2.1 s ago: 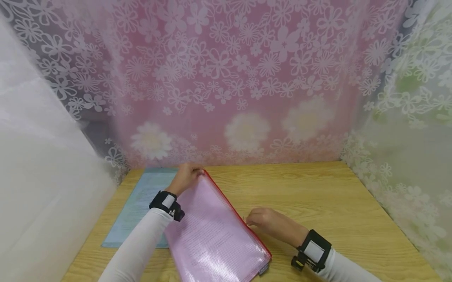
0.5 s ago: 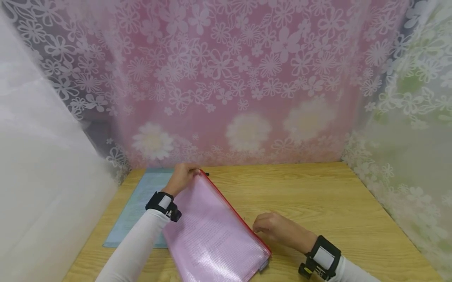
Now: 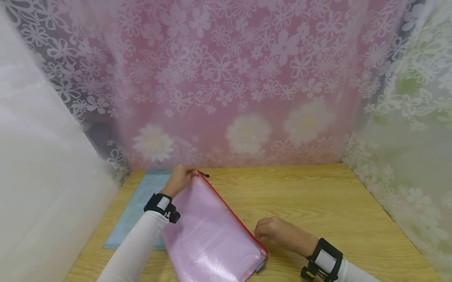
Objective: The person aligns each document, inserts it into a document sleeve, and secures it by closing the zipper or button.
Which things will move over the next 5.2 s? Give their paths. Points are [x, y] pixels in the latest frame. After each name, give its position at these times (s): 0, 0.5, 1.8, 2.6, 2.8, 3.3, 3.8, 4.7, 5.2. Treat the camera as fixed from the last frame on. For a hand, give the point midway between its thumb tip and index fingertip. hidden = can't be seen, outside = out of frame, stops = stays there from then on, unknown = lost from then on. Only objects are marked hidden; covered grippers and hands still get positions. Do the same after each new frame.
left hand: [203, 171] [202, 171] [197, 172] [193, 172] [193, 172] [192, 172] [193, 173] [197, 176] [208, 177]
right hand: [259, 239] [261, 239] [264, 240] [265, 241] [266, 241] [266, 240] [267, 242] [268, 242] [266, 238]

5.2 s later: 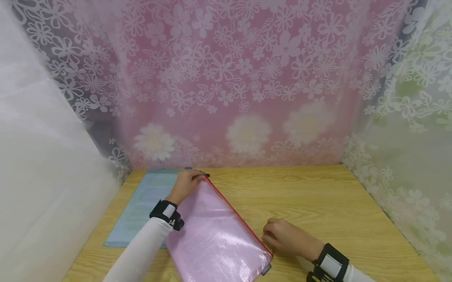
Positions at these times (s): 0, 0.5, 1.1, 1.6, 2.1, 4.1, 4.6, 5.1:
pink zippered document sleeve: [215, 237] [215, 240] [215, 240] [215, 240] [215, 240] [219, 235] [223, 235] [231, 230]
left hand: [208, 176] [210, 177] [201, 194] [200, 213] [203, 243] unknown
right hand: [266, 238] [266, 237] [267, 229] [264, 223] [261, 235] [262, 248] [267, 251] [273, 247]

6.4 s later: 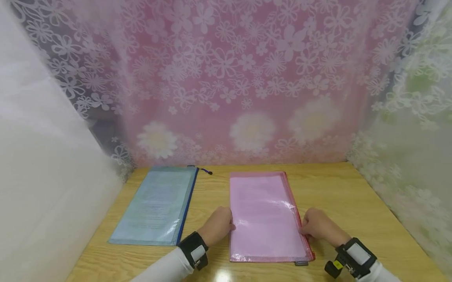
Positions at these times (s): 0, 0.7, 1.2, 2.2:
pink zippered document sleeve: [264, 214] [282, 208] [293, 207] [307, 205]
left hand: [236, 227] [253, 218] [266, 213] [281, 212]
right hand: [305, 233] [323, 227] [337, 225] [351, 222]

